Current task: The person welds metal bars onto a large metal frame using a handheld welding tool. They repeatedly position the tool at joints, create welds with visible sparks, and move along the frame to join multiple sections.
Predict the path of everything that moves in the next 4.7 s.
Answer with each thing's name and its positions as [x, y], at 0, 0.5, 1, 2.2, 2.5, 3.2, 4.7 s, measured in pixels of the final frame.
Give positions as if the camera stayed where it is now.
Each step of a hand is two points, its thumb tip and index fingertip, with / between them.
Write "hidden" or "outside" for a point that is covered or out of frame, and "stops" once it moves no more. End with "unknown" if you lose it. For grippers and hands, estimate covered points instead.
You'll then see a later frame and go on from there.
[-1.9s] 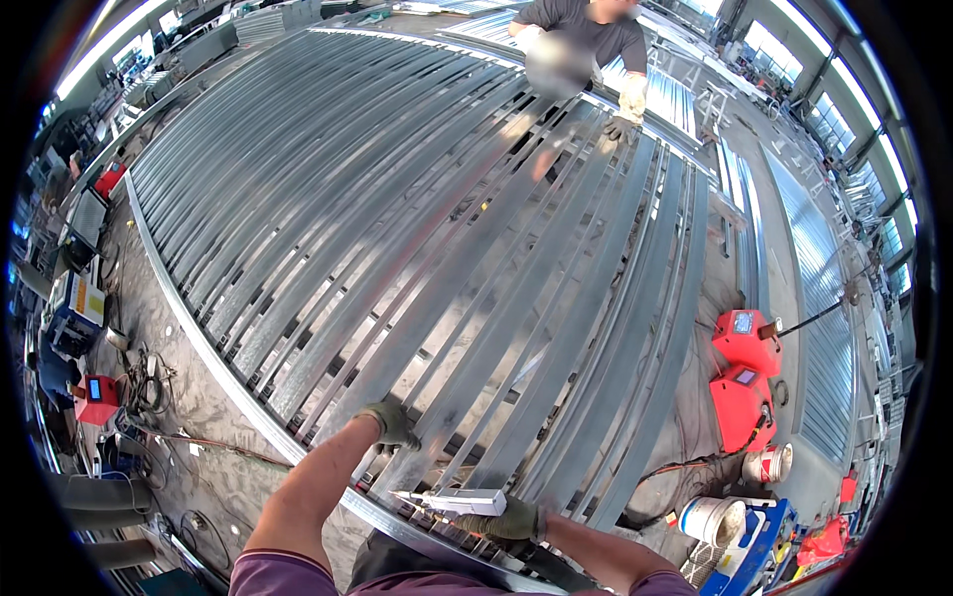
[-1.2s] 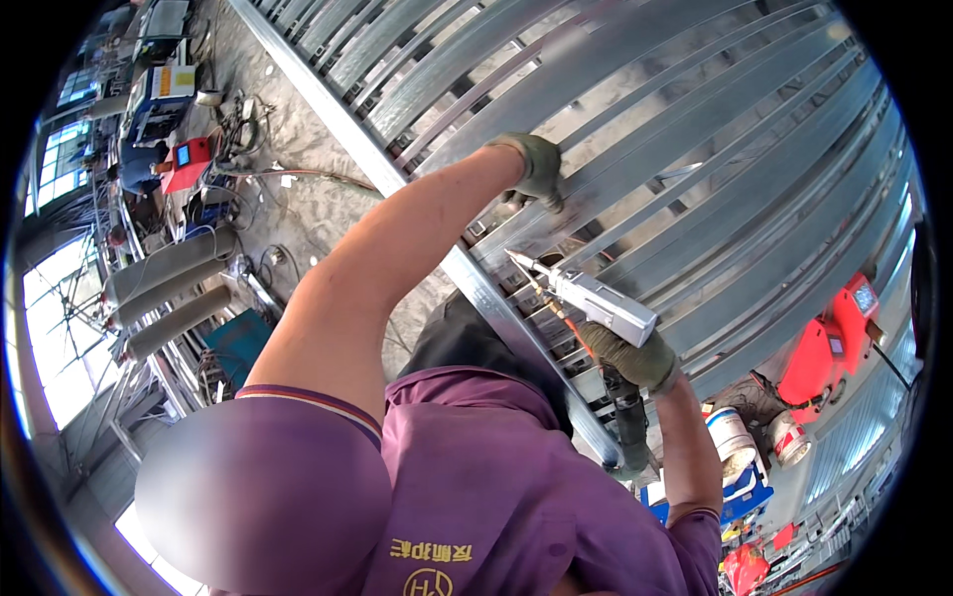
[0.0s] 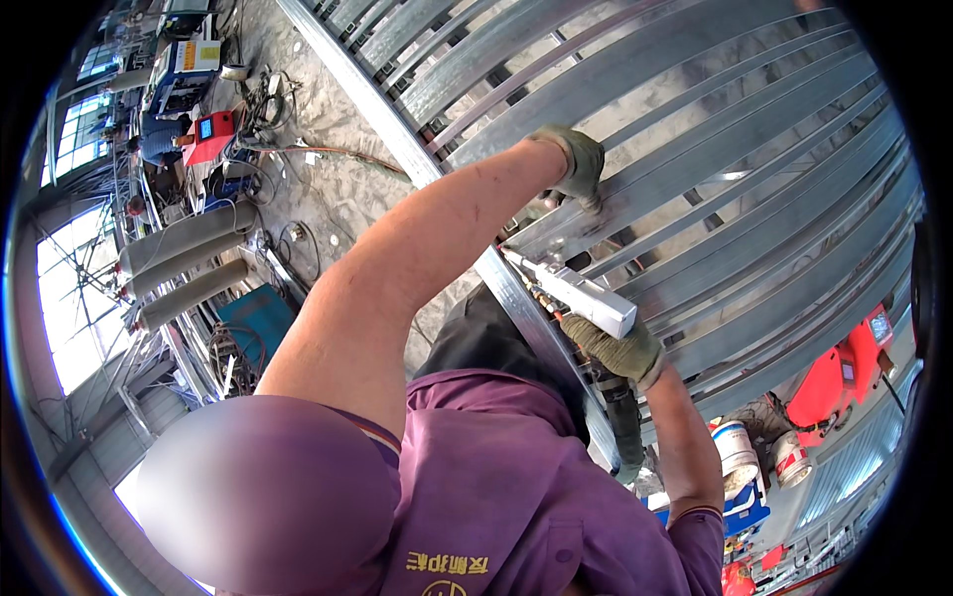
handheld laser welding gun: [584, 297] [581, 297] [583, 299] [589, 302] [590, 302] [592, 305] [596, 312]

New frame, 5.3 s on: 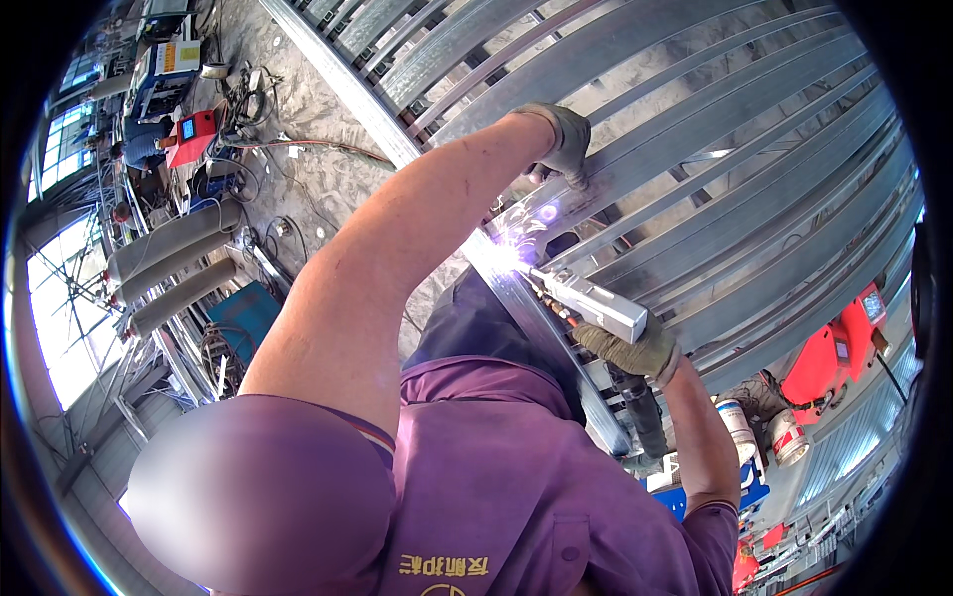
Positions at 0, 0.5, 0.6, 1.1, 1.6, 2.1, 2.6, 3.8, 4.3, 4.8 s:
handheld laser welding gun: [599, 304] [601, 308] [602, 308] [611, 328] [624, 339] [623, 401] [618, 343] [568, 248] stops
left hand: [576, 186]/[564, 170] [582, 188]/[553, 175] [577, 186]/[560, 170] [575, 188]/[564, 166] [586, 193]/[570, 174] [567, 132]/[537, 120] [561, 152]/[553, 143] [569, 158]/[564, 142] stops
right hand: [577, 341]/[578, 309] [581, 344]/[580, 312] [581, 344]/[580, 312] [591, 362]/[592, 334] [598, 375]/[603, 350] [592, 417]/[594, 413] [588, 378]/[590, 358] [544, 285]/[547, 258] stops

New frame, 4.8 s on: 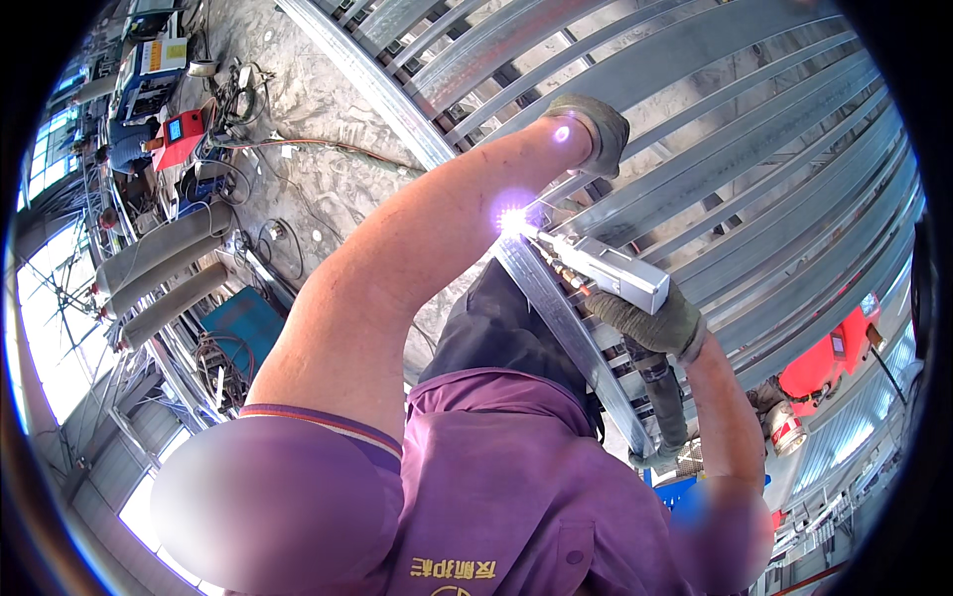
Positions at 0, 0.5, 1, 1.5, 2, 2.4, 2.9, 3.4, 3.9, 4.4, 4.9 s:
handheld laser welding gun: [612, 270] [613, 271] [616, 274] [646, 328] [583, 351] [569, 336] [595, 331] [603, 216] [579, 198] [570, 199] [568, 204]
left hand: [608, 175]/[592, 153] [610, 173]/[593, 151] [609, 172]/[589, 156] [602, 168]/[573, 165] [603, 115]/[567, 102] [560, 122]/[544, 113] [563, 128]/[539, 117] stops
right hand: [591, 311]/[589, 281] [593, 310]/[592, 283] [596, 312]/[594, 285] [619, 360]/[622, 334] [545, 368]/[555, 350] [530, 353]/[542, 335] [556, 352]/[572, 325] [576, 253]/[580, 224] [559, 235]/[554, 213] [551, 233]/[546, 210] [550, 240]/[544, 211]

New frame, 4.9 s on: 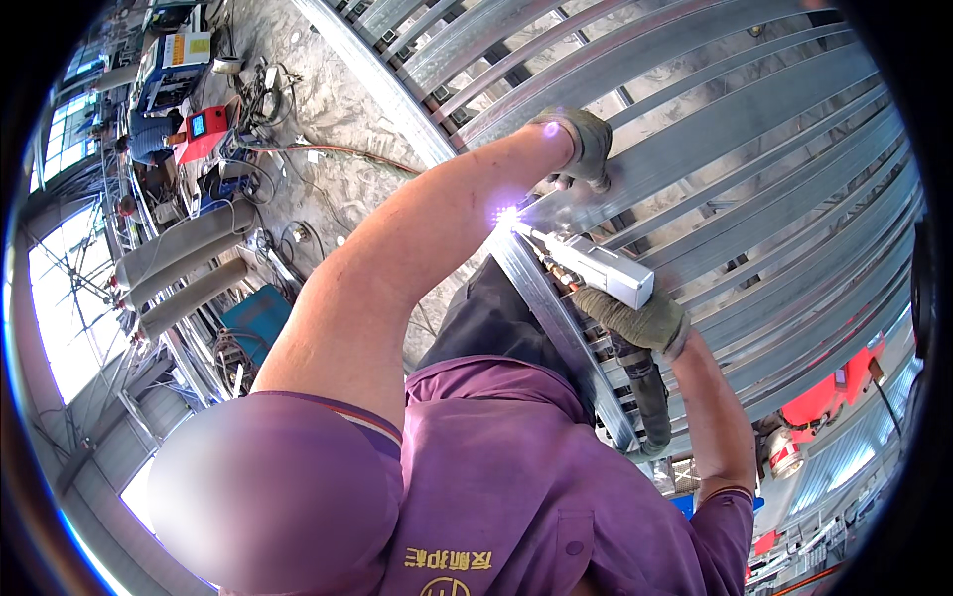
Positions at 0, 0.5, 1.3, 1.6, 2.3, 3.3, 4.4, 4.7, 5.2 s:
handheld laser welding gun: [600, 268] [600, 271] [601, 274] [602, 276] [605, 280] [607, 286] [611, 294] stops
right hand: [581, 302]/[578, 272] [581, 305]/[579, 274] [582, 313]/[579, 280] [582, 315]/[579, 283] [584, 319]/[582, 285] [587, 325]/[584, 293] [591, 331]/[589, 299] stops

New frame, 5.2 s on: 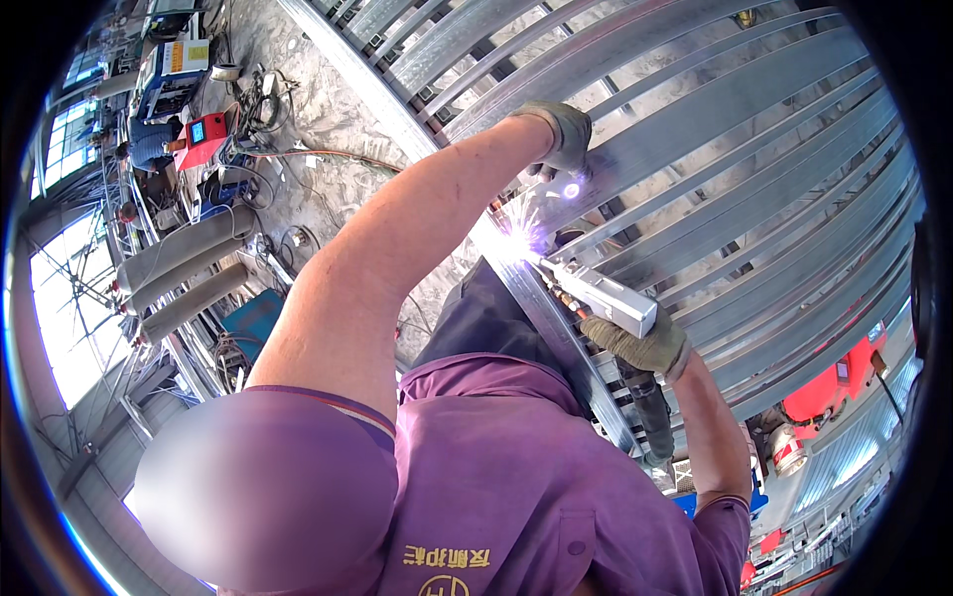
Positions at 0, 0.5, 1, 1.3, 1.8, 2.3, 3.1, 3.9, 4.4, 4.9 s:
handheld laser welding gun: [608, 298] [610, 301] [634, 320] [618, 328] [603, 333] [599, 313] [586, 271] [593, 253] stops
left hand: [581, 175]/[561, 166] [581, 177]/[559, 167] [583, 178]/[560, 170] [590, 178]/[560, 168] [563, 149]/[547, 139] [566, 159]/[543, 156] [555, 157]/[543, 149] [573, 164]/[562, 159] stops
right hand: [586, 336]/[585, 302] [587, 339]/[586, 308] [609, 354]/[612, 324] [590, 359]/[599, 328] [571, 358]/[584, 329] [570, 350]/[581, 316] [569, 315]/[578, 279] [569, 292]/[566, 261] [564, 293]/[562, 264] [565, 296]/[564, 269]

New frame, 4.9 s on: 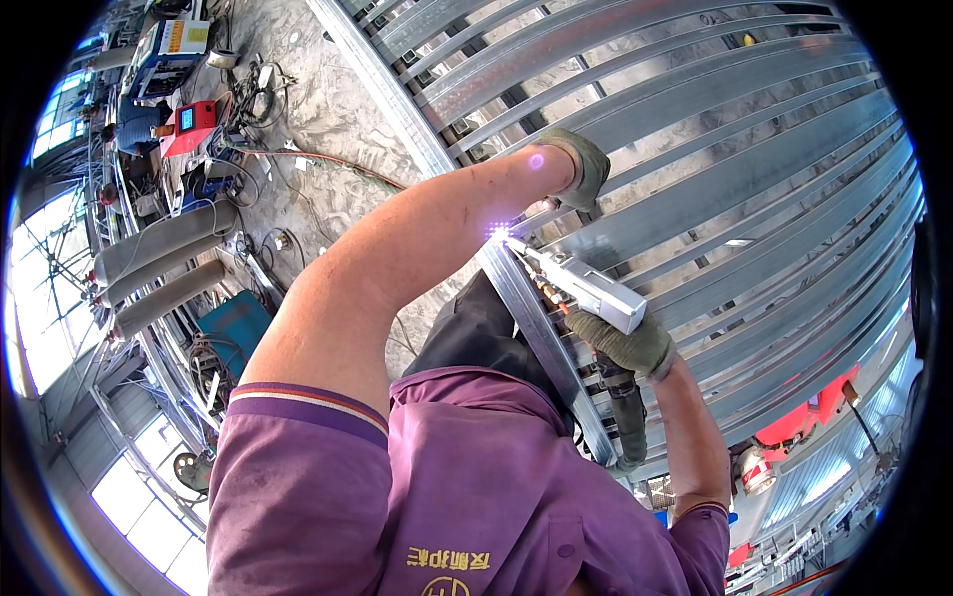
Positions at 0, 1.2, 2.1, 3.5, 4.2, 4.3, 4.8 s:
handheld laser welding gun: [596, 292] [597, 295] [626, 322] [614, 278] [670, 319] [663, 318] [671, 319]
left hand: [581, 203]/[570, 193] [583, 203]/[572, 193] [585, 200]/[568, 194] [559, 146]/[532, 130] [525, 208]/[502, 142] [518, 201]/[496, 146] [522, 198]/[510, 148]
right hand: [570, 326]/[570, 300] [574, 330]/[574, 299] [598, 356]/[599, 328] [585, 315]/[587, 287] [639, 333]/[641, 318] [632, 332]/[636, 310] [638, 331]/[647, 312]

